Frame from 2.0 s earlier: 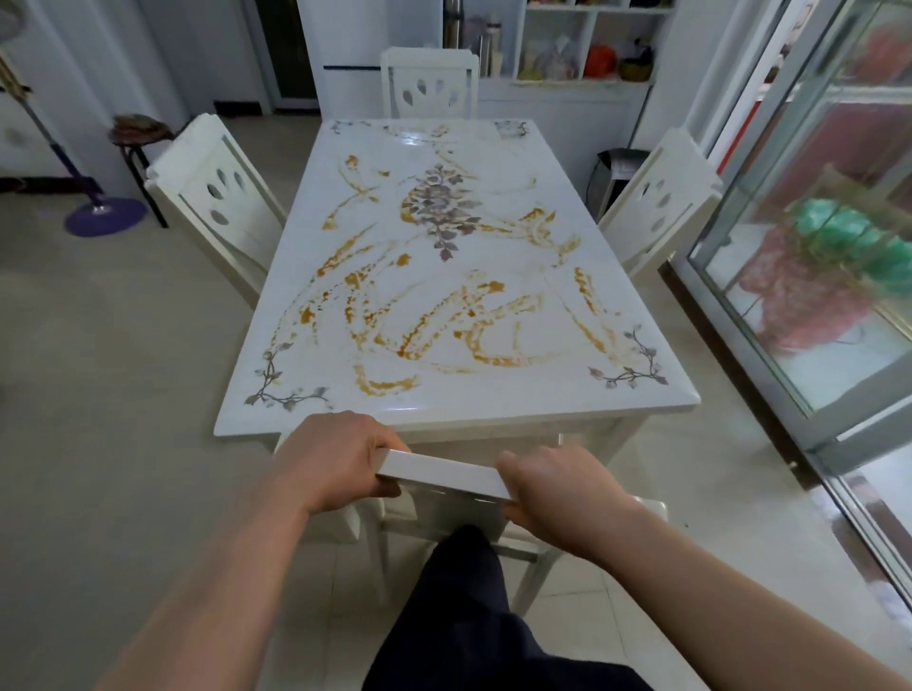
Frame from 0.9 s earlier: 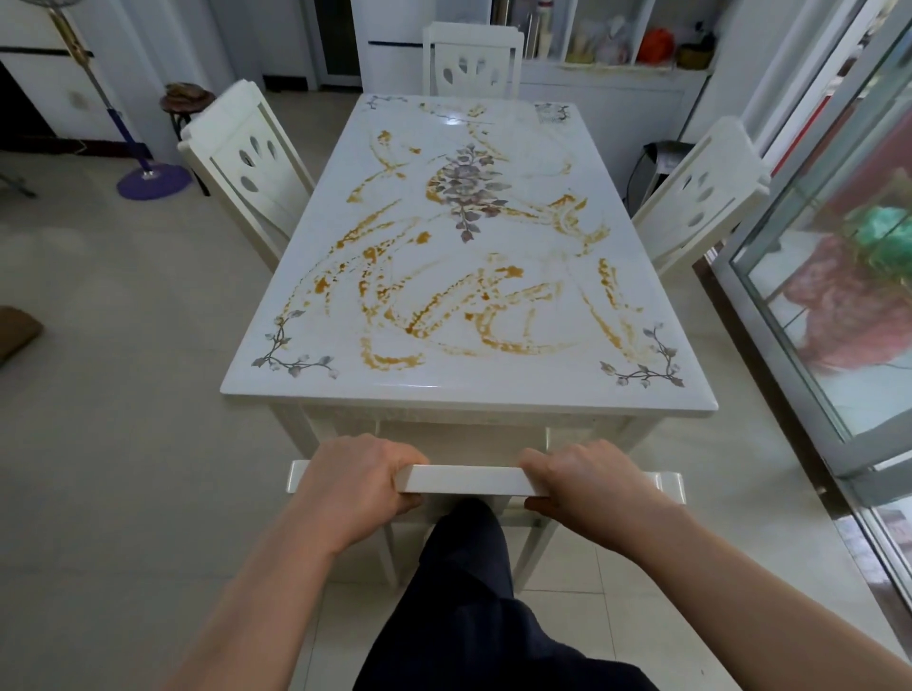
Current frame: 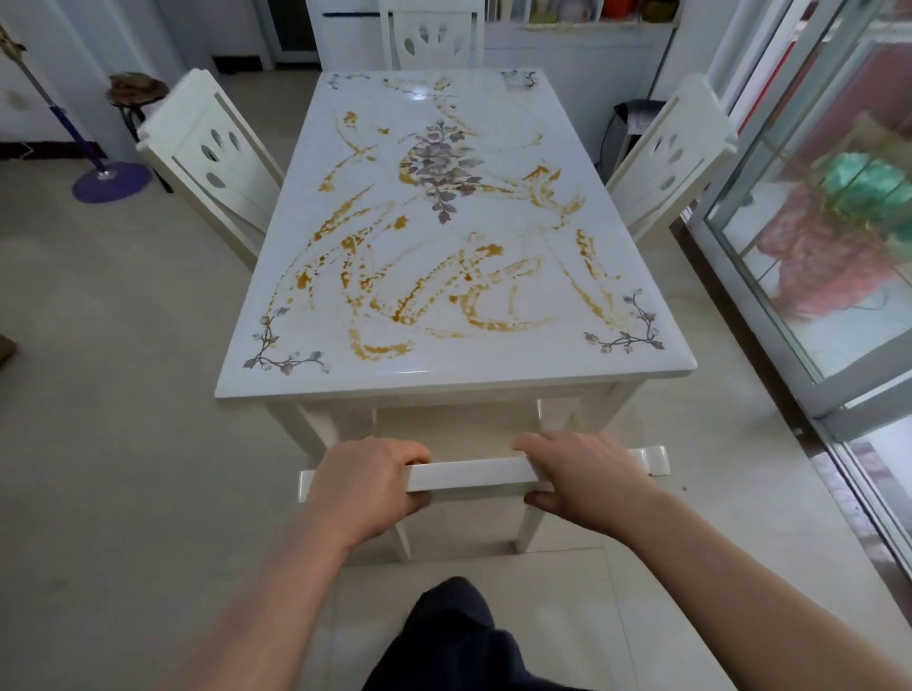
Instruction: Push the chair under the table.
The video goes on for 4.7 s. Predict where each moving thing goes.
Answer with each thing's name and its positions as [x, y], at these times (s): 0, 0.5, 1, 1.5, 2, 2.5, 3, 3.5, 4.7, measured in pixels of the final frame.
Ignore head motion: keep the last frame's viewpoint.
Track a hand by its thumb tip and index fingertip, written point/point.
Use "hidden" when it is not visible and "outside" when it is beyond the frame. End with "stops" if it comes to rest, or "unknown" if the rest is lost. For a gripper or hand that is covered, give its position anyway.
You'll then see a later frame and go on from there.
white wooden dining chair: [473, 482] [511, 441] stops
white wooden dining chair: [667, 160] [667, 160] [667, 160] [667, 160] [667, 160] [667, 160] [667, 160] [667, 160] [683, 147]
left hand: [434, 486]/[432, 460] [467, 475]/[464, 435] [675, 460]/[660, 426] [911, 409]/[877, 389] [884, 255]/[854, 248] [848, 148]/[816, 145] [796, 107]/[765, 108] [736, 119]/[708, 120] [718, 118]/[702, 88]
right hand: [519, 484]/[517, 448] [547, 486]/[571, 415] [773, 510]/[805, 439] outside outside outside/[903, 113] [850, 94]/[828, 73] [752, 99]/[729, 79] [708, 111]/[703, 90]

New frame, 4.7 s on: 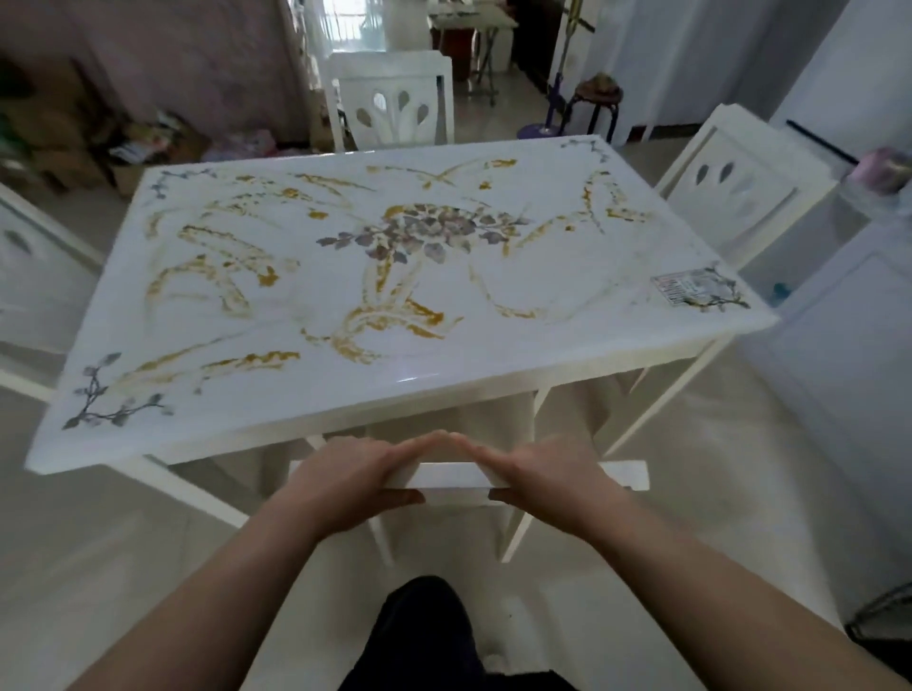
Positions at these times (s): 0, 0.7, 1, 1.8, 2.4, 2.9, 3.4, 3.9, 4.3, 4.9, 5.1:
white wooden dining chair: [459, 482] [457, 435] [457, 437] [467, 445] [468, 447] [463, 453] [473, 447] [469, 456] [470, 454] [459, 445] [457, 445]
left hand: [431, 487]/[454, 416] [441, 415]/[452, 361] [444, 410]/[444, 376] [474, 425]/[472, 386] [463, 440]/[460, 403] [460, 464]/[458, 430] [473, 461]/[469, 428] [476, 457]/[469, 420] [471, 461]/[468, 430] stops
right hand: [484, 482]/[446, 419] [500, 414]/[481, 380] [504, 409]/[508, 385] [525, 420]/[500, 388] [514, 430]/[491, 401] [510, 445]/[491, 415] [520, 439]/[500, 408] [528, 444]/[527, 423] [529, 437]/[535, 423] [528, 442]/[541, 426] [526, 441]/[533, 422]

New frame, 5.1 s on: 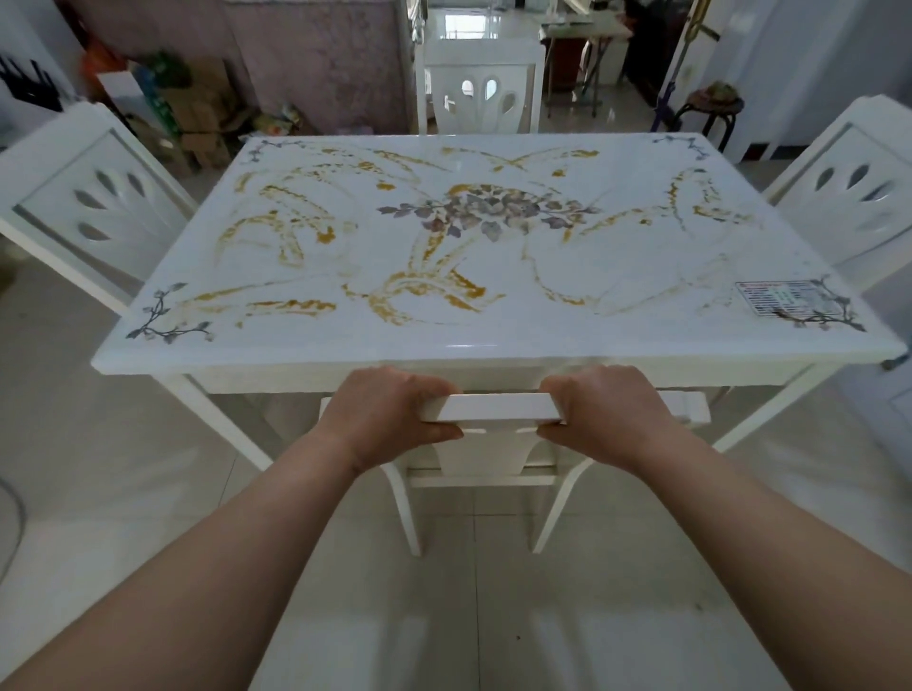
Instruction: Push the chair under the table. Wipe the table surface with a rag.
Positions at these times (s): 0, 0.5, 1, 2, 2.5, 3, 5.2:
white wooden dining chair: [487, 439] [488, 440] [492, 438] [530, 463] stops
left hand: [464, 423]/[466, 382] [470, 426]/[469, 377] [469, 427]/[465, 382] [504, 382]/[494, 362] outside outside outside
right hand: [535, 414]/[549, 395] [519, 419]/[524, 383] [519, 419]/[531, 389] [614, 385]/[626, 371] outside outside outside

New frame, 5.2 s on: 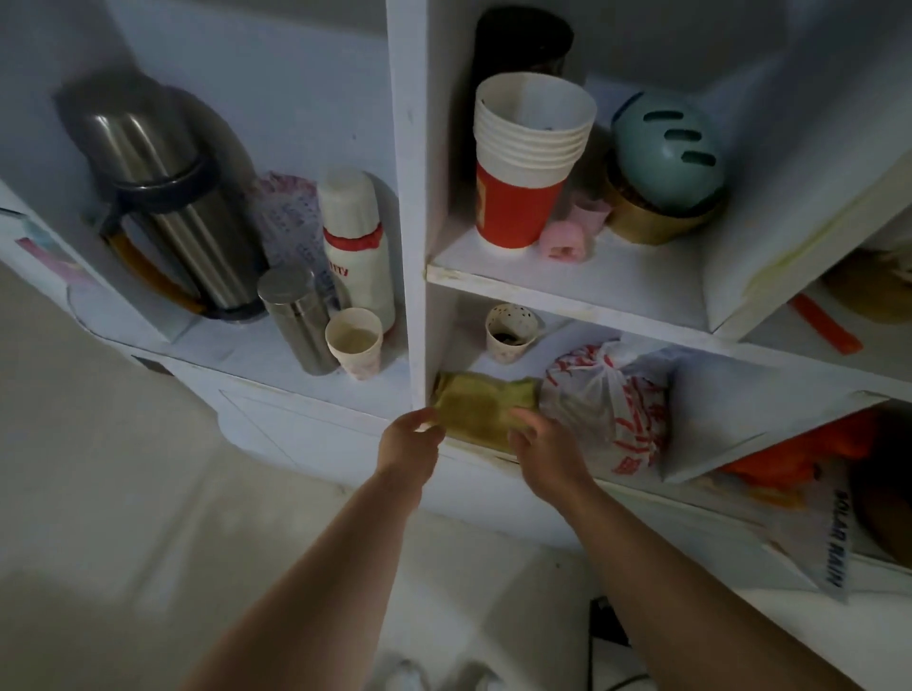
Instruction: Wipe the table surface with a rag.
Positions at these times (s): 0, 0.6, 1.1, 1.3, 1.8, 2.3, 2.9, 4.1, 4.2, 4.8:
yellow-green rag: [482, 406] [475, 405] [461, 413] [440, 429] [208, 597] outside hidden hidden hidden hidden
left hand: [436, 433]/[437, 413] [432, 417]/[435, 418] [429, 408]/[425, 419] [410, 414]/[405, 430] [126, 612]/[124, 620] unknown
right hand: [509, 433]/[507, 414] [503, 421]/[499, 408] [485, 405]/[495, 383] [459, 425]/[468, 389] [241, 578]/[243, 539] outside unknown

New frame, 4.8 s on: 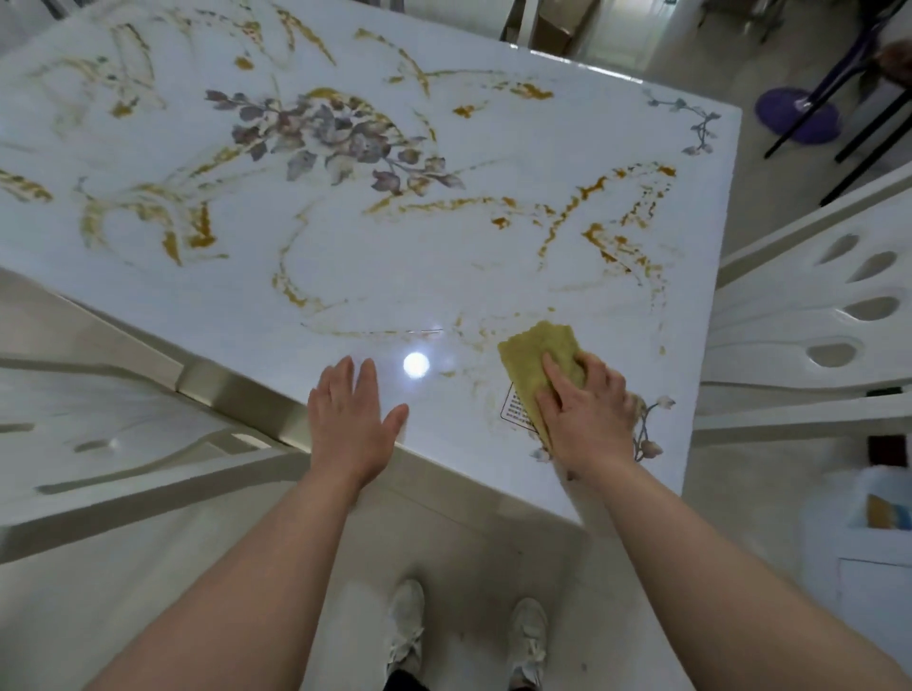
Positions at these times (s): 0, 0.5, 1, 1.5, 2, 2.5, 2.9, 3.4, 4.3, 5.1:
yellow-green rag: [549, 373] [476, 341] [555, 405] [533, 419] [636, 395] [611, 381] [638, 335] [613, 306] [613, 392] [664, 274]
left hand: [398, 396]/[359, 353] [389, 391]/[348, 343] [389, 393]/[347, 344] [399, 397]/[373, 352] [493, 401]/[487, 362] [505, 388]/[494, 358] [504, 388]/[493, 359] [503, 386]/[490, 358] [504, 388]/[490, 355] [546, 357]/[526, 330]
right hand: [544, 385]/[548, 350] [455, 352]/[479, 316] [534, 424]/[560, 389] [516, 451]/[530, 412] [628, 413]/[639, 375] [600, 401]/[586, 368] [619, 349]/[616, 312] [598, 319]/[590, 283] [610, 420]/[592, 383] [659, 294]/[637, 257]

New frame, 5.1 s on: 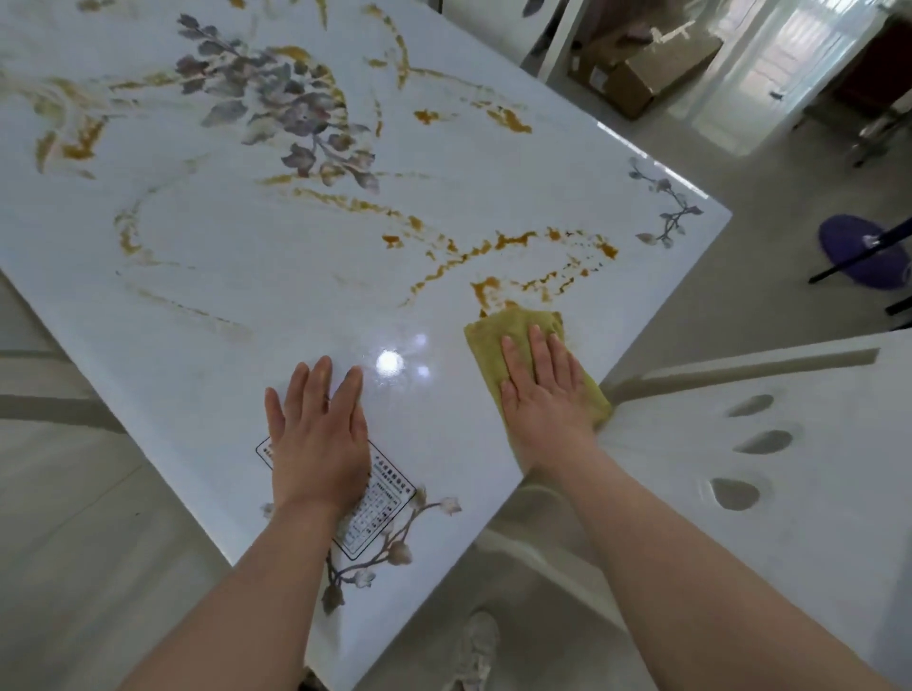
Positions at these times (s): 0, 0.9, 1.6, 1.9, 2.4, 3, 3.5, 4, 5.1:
yellow-green rag: [530, 359] [441, 333] [502, 316] [471, 357] [494, 364] [584, 270] [489, 264] [535, 264] [618, 248]
left hand: [350, 405]/[351, 366] [351, 401]/[347, 366] [353, 402]/[349, 364] [353, 402]/[348, 364] [361, 400]/[357, 350] [449, 351]/[429, 322] [453, 350]/[430, 329] [455, 347]/[429, 324] [511, 307]/[488, 279]
right hand: [509, 380]/[514, 330] [426, 356]/[413, 310] [479, 332]/[484, 288] [462, 382]/[449, 336] [479, 397]/[474, 361] [570, 284]/[555, 247] [481, 279]/[457, 246] [517, 282]/[508, 242] [612, 264]/[584, 233]

